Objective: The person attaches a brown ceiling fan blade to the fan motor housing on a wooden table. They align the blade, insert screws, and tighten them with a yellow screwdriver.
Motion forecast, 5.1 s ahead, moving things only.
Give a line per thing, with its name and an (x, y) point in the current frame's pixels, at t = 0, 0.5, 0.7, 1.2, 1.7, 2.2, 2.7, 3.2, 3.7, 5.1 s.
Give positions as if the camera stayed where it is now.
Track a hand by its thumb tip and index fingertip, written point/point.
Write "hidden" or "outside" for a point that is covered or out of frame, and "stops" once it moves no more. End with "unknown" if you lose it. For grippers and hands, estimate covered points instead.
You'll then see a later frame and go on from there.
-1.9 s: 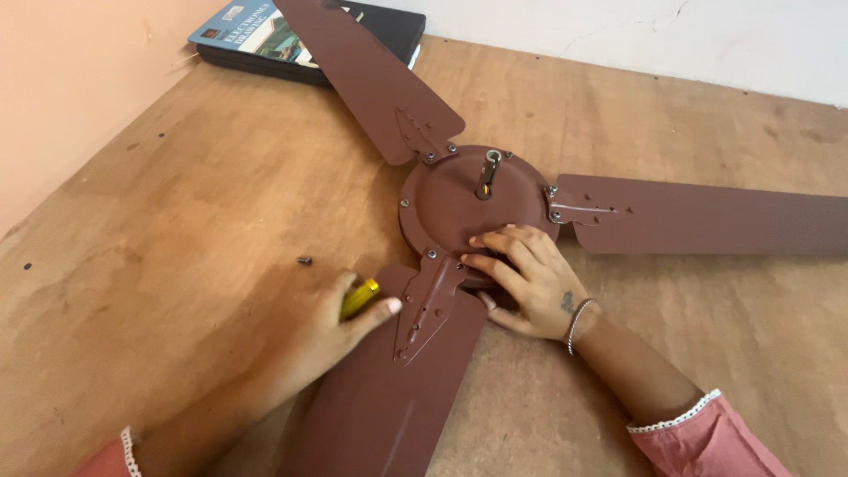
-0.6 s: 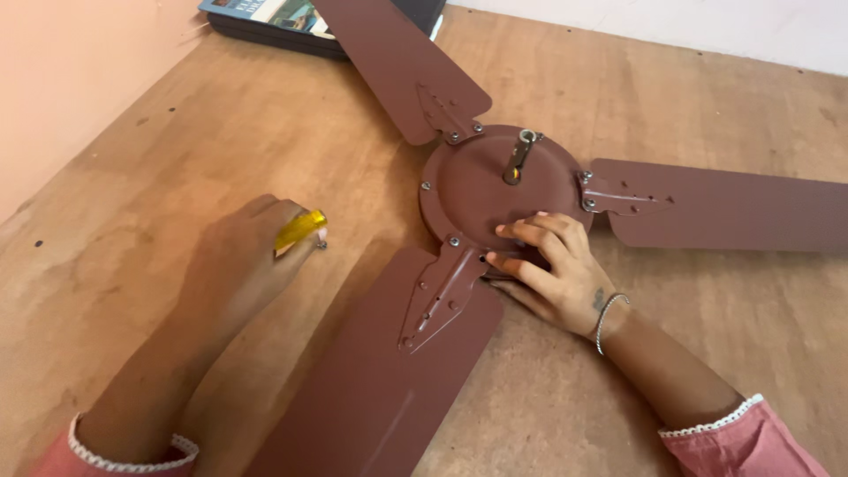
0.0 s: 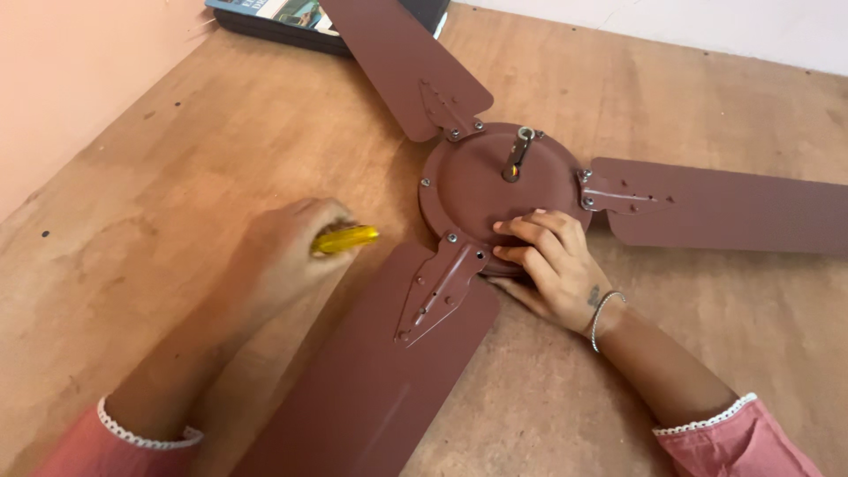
yellow screwdriver: (338, 240) (462, 252) (466, 261) (462, 254) (467, 246) (454, 207) (461, 176) (470, 188) (484, 182) (503, 207)
left hand: (353, 247)/(348, 226) (465, 261)/(474, 240) (462, 271)/(477, 250) (470, 265)/(483, 248) (478, 262)/(486, 243) (478, 228)/(480, 200) (484, 177)/(450, 170) (492, 193)/(458, 182) (496, 208)/(499, 140) (525, 220)/(530, 157)
right hand: (500, 278)/(505, 251) (500, 278)/(506, 244) (501, 277)/(506, 244) (499, 276)/(507, 244) (497, 277)/(505, 242) (497, 288)/(502, 244) (495, 279)/(501, 248) (494, 279)/(499, 247) (506, 247)/(502, 209) (496, 249)/(497, 228)

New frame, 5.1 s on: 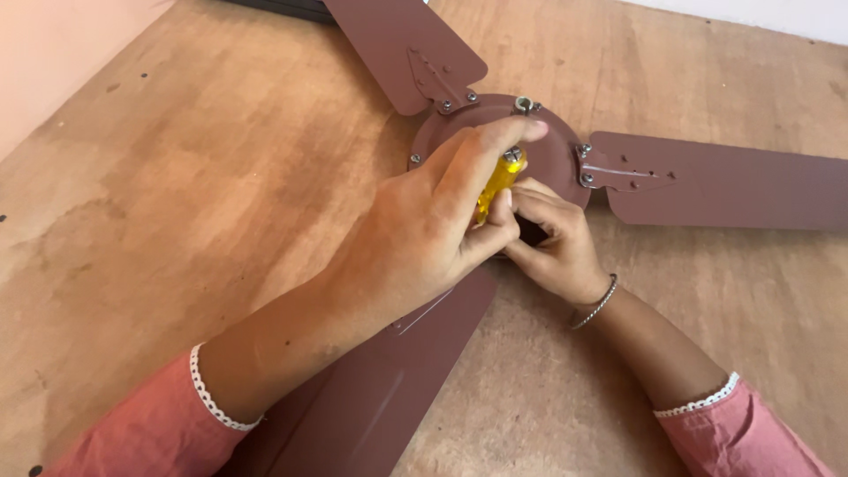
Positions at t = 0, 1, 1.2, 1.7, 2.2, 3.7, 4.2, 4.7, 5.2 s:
yellow screwdriver: (497, 186) (489, 185) (491, 174) (507, 184) (501, 185) (514, 165) (510, 176) (523, 168) (518, 174)
left hand: (520, 199)/(526, 131) (521, 200)/(519, 127) (519, 187)/(519, 119) (520, 217)/(536, 128) (530, 204)/(499, 153) (545, 174)/(513, 123) (546, 185)/(526, 122) (520, 183)/(554, 118) (522, 184)/(561, 134)

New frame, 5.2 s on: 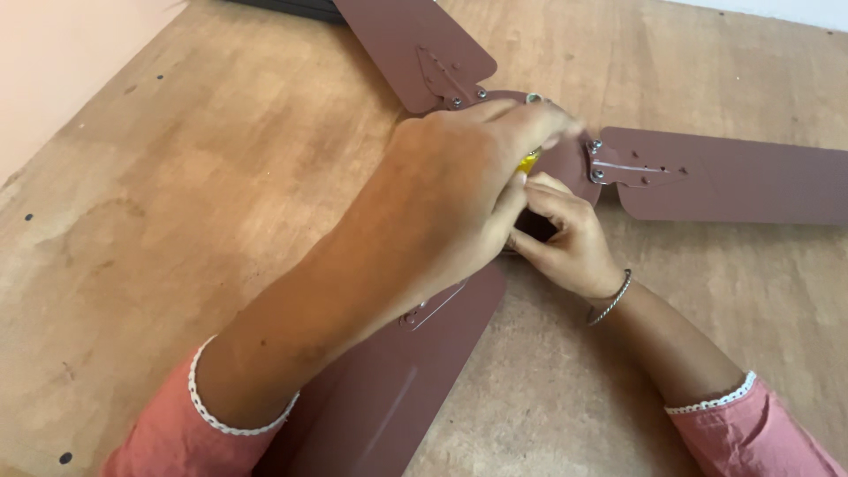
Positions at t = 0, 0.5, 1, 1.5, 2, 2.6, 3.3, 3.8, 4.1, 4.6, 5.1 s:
yellow screwdriver: (527, 163) (517, 165) (504, 172) (512, 173) (513, 180) (521, 174) (520, 181) (532, 180) (530, 182) (534, 177) (525, 167)
left hand: (531, 173)/(571, 121) (536, 181)/(561, 140) (531, 181)/(543, 123) (526, 180)/(528, 109) (538, 209)/(524, 87) (535, 199)/(526, 71) (553, 196)/(511, 141) (563, 193)/(525, 154) (568, 222)/(537, 133) (555, 195)/(512, 160) (522, 195)/(504, 171)

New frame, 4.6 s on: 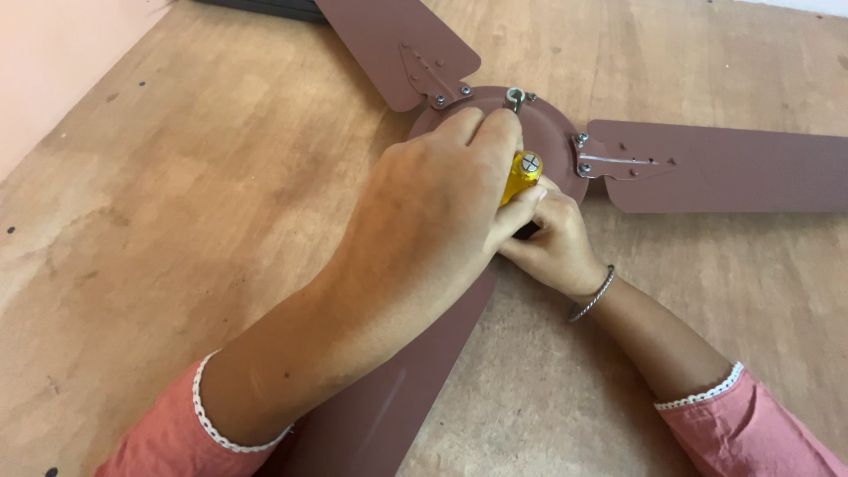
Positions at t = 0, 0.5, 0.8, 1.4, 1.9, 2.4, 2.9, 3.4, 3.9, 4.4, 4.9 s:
yellow screwdriver: (519, 179) (510, 169) (512, 170) (518, 171) (518, 163) (506, 151) (501, 148) (499, 150) (515, 161) (507, 141) hidden
left hand: (541, 196)/(497, 162) (508, 197)/(489, 173) (502, 202)/(516, 120) (548, 192)/(510, 150) (544, 184)/(509, 145) (546, 173)/(466, 157) (529, 143)/(459, 185) (526, 137)/(465, 172) (548, 161)/(487, 150) (488, 172)/(484, 143) (486, 189)/(528, 113)
right hand: (483, 230)/(489, 199) (492, 244)/(481, 209) (495, 239)/(475, 208) (493, 227)/(492, 210) (482, 221)/(498, 203) (473, 220)/(491, 205) (470, 222)/(485, 198) (494, 236)/(487, 211) (492, 227)/(493, 204) (475, 221)/(485, 194) (483, 240)/(477, 209)

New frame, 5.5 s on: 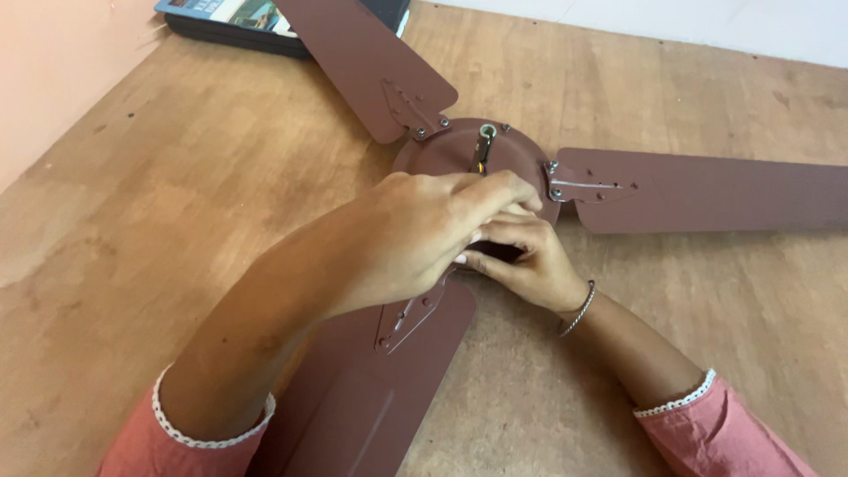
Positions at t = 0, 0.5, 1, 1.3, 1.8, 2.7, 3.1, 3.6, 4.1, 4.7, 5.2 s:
yellow screwdriver: hidden (481, 192) (490, 193) (412, 156) (431, 169) (421, 180) (434, 186) (451, 196) (444, 180) (433, 176) (431, 191)
left hand: (475, 234)/(526, 197) (499, 210)/(478, 166) (497, 215)/(477, 184) (435, 162)/(411, 143) (447, 183)/(421, 175) (445, 189)/(420, 152) (458, 199)/(443, 162) (474, 198)/(463, 153) (475, 201)/(463, 124) (456, 175)/(426, 157) (438, 181)/(459, 141)
right hand: (465, 262)/(460, 238) (462, 251)/(473, 227) (456, 260)/(476, 231) (449, 275)/(461, 232) (457, 266)/(466, 238) (431, 247)/(443, 215) (432, 226)/(447, 207) (440, 224)/(455, 216) (445, 226)/(448, 214) (436, 232)/(445, 214) (426, 237)/(428, 204)

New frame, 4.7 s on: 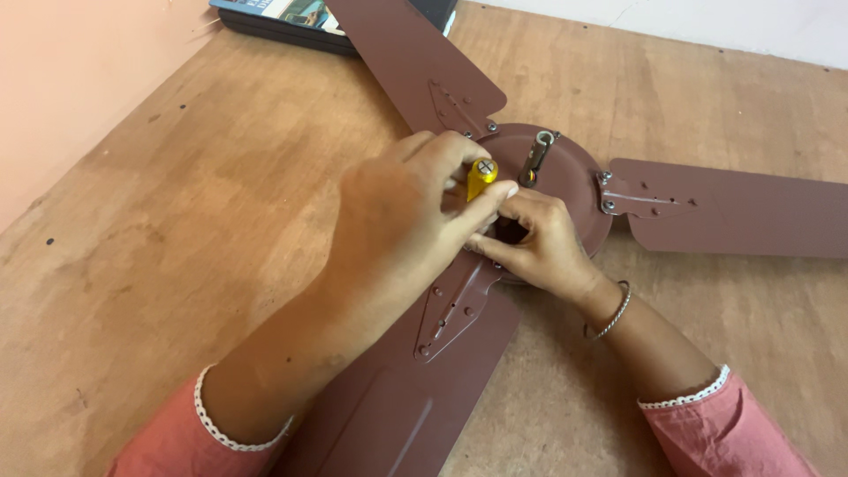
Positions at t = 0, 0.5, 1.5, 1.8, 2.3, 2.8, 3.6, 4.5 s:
yellow screwdriver: (478, 184) (476, 199) (475, 193) (470, 209) (471, 212) (473, 183) (493, 206) (525, 213)
left hand: (503, 184)/(473, 165) (484, 190)/(508, 151) (494, 207)/(492, 168) (477, 217)/(503, 176) (459, 226)/(507, 168) (488, 192)/(463, 174) (504, 222)/(490, 200) (538, 249)/(567, 174)
right hand: (473, 240)/(483, 222) (463, 244)/(468, 211) (468, 240)/(471, 208) (460, 248)/(469, 223) (461, 250)/(463, 218) (498, 247)/(476, 192) (553, 256)/(506, 198) (507, 256)/(495, 230)

